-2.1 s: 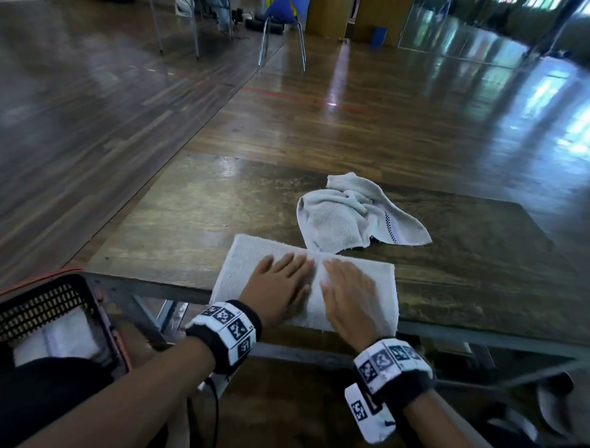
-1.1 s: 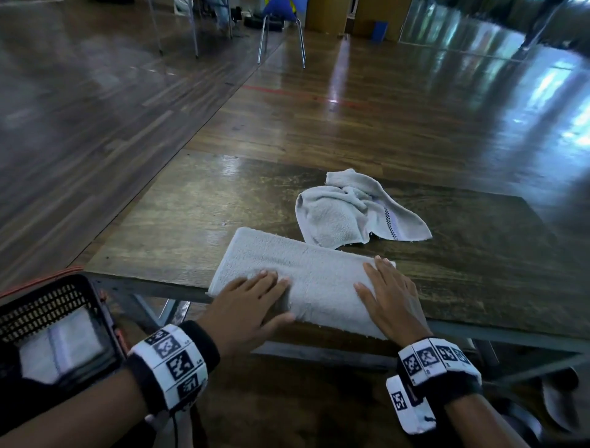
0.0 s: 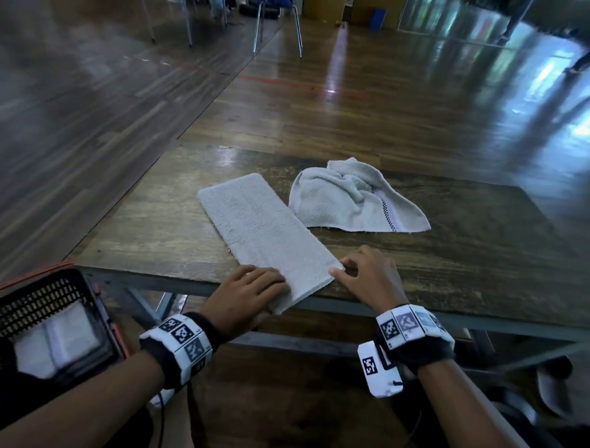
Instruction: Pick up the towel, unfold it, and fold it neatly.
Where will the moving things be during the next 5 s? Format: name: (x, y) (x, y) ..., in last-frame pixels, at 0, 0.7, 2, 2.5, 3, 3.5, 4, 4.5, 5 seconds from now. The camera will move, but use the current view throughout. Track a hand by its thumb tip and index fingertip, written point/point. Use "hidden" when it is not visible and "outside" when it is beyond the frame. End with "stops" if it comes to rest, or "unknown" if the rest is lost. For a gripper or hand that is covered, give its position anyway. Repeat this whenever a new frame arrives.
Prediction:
white towel with checkered stripe: (267, 238) (280, 256) (282, 284) (292, 282) (292, 284) (294, 283) (289, 280) (290, 281) (297, 258)
left hand: (277, 313)/(287, 290) (314, 294)/(320, 281) (236, 248)/(232, 248) (251, 234)/(247, 246) (266, 240)/(267, 244) (278, 255)/(285, 250) (252, 249)/(247, 239) (263, 273)/(237, 288) (269, 241)/(266, 251)
right hand: (330, 267)/(339, 265) (383, 271)/(377, 267) (301, 239)/(299, 230) (325, 241)/(323, 239) (322, 242)/(322, 245) (321, 252)/(315, 250) (324, 263)/(337, 246) (319, 268)/(334, 293) (329, 255)/(337, 243)

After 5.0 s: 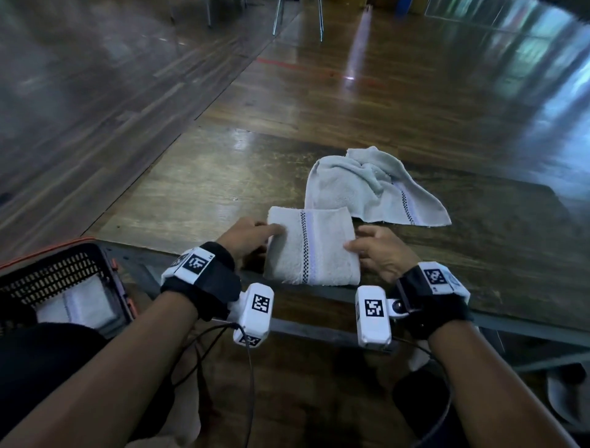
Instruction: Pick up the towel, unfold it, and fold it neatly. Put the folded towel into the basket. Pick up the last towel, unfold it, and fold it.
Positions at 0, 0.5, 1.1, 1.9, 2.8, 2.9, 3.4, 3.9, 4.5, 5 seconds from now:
white towel with checkered stripe: (312, 246) (310, 328) (179, 239) outside (71, 305) (72, 306) (70, 306) (73, 307) (76, 298) (76, 298)
left hand: (285, 227)/(281, 236) (270, 312)/(274, 295) outside outside (34, 316)/(38, 314) (37, 320)/(37, 319) (48, 308)/(31, 297) (59, 314)/(42, 305) outside outside
right hand: (344, 245)/(353, 233) (357, 334)/(345, 321) (338, 187)/(300, 154) (55, 314)/(44, 317) (93, 286)/(95, 285) (95, 287)/(96, 286) (83, 293)/(88, 272) (84, 301)/(90, 278) (23, 204)/(78, 187) (433, 2)/(461, 34)

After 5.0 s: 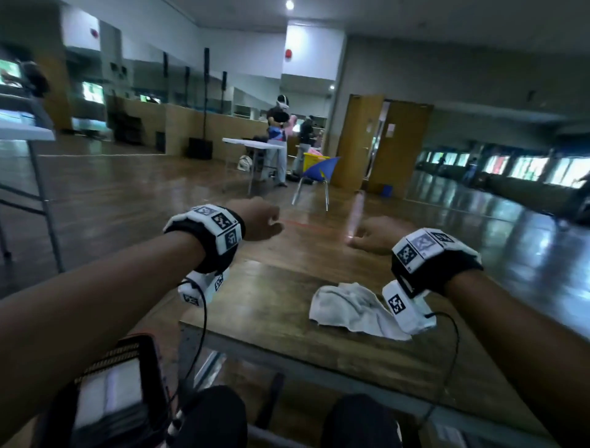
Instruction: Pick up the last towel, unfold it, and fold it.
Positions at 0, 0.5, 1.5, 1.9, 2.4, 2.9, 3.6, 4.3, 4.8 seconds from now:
white towel with checkered stripe: (355, 311) (361, 305) (348, 324) (344, 326) (344, 329) (344, 329) (341, 334) (364, 240) (383, 207)
left hand: (281, 225)/(270, 222) (352, 310)/(344, 305) (337, 348)/(332, 339) (360, 381)/(354, 361) (342, 365)/(344, 356) (339, 366)/(344, 366) (291, 319)/(284, 325) (307, 122)/(298, 126) (328, 46)/(320, 48)
right hand: (344, 240)/(358, 244) (379, 322)/(391, 332) (375, 376)/(381, 361) (386, 373)/(372, 358) (367, 383)/(362, 366) (366, 377)/(365, 375) (386, 385)/(383, 378) (491, 151)/(497, 147) (534, 80)/(540, 78)

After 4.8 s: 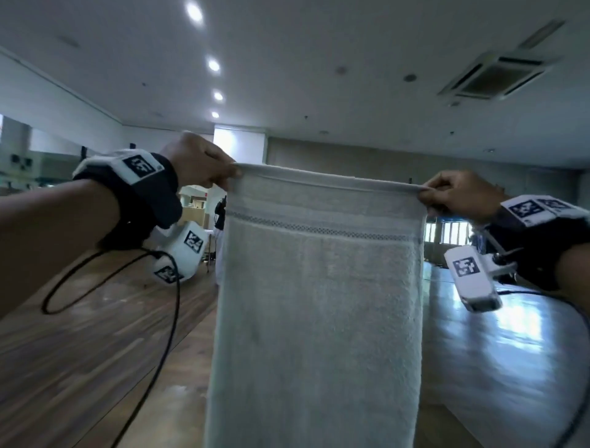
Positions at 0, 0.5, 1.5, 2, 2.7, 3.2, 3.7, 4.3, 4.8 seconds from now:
white towel with checkered stripe: (318, 314) (295, 349) outside outside outside outside outside outside outside
left hand: (242, 170)/(235, 171) (237, 239)/(235, 237) outside outside outside outside outside (196, 416)/(204, 413) (206, 434)/(211, 429)
right hand: (418, 197)/(421, 195) (370, 251)/(373, 250) outside outside outside outside outside (381, 438)/(372, 430) outside/(353, 445)

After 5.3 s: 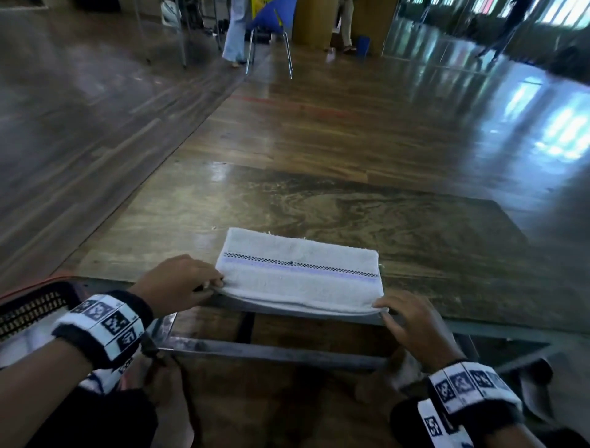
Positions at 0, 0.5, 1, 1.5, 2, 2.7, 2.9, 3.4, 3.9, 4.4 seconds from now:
white towel with checkered stripe: (301, 271) (302, 254) (301, 255) (300, 266) (304, 285) (304, 291) (302, 289) (302, 289) (296, 289) (297, 267)
left hand: (207, 299)/(217, 290) (224, 254)/(225, 257) (217, 271)/(223, 270) (218, 300)/(225, 288) (208, 252)/(212, 247) (252, 241)/(260, 236) (280, 255)/(296, 250) (283, 245)/(287, 248) (234, 238)/(236, 239) (292, 259)/(290, 234)
right hand: (385, 318)/(376, 308) (387, 283)/(382, 275) (380, 297)/(374, 286) (384, 323)/(375, 297) (412, 291)/(407, 282) (355, 257)/(360, 242) (331, 261)/(328, 255) (330, 255)/(330, 257) (371, 258)/(369, 262) (312, 258)/(321, 236)

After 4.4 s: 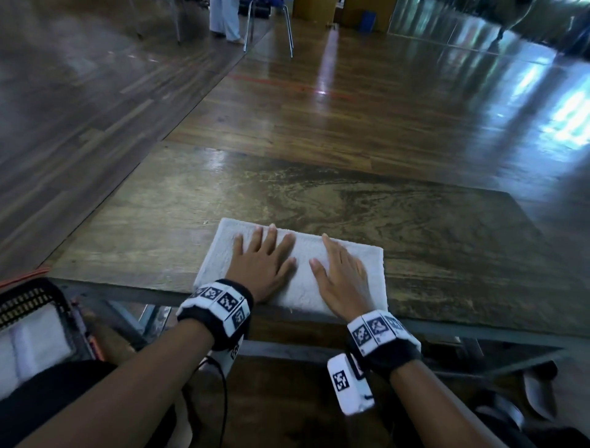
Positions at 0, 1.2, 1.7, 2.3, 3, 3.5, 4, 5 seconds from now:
white towel with checkered stripe: (297, 268) (296, 259) (273, 234) (272, 238) (328, 286) (307, 271) (302, 280) (298, 288)
left hand: (292, 259)/(290, 231) (286, 293)/(289, 269) (289, 320)/(298, 293) (284, 313)/(285, 310) (323, 301)/(316, 298) (266, 242)/(258, 246) (253, 241)/(254, 243) (277, 241)/(279, 244)
right hand: (314, 259)/(324, 234) (344, 268)/(355, 251) (348, 262)/(345, 254) (339, 266)/(346, 270) (404, 275)/(395, 259) (326, 220)/(325, 222) (318, 236)/(323, 228) (330, 252)/(332, 248)

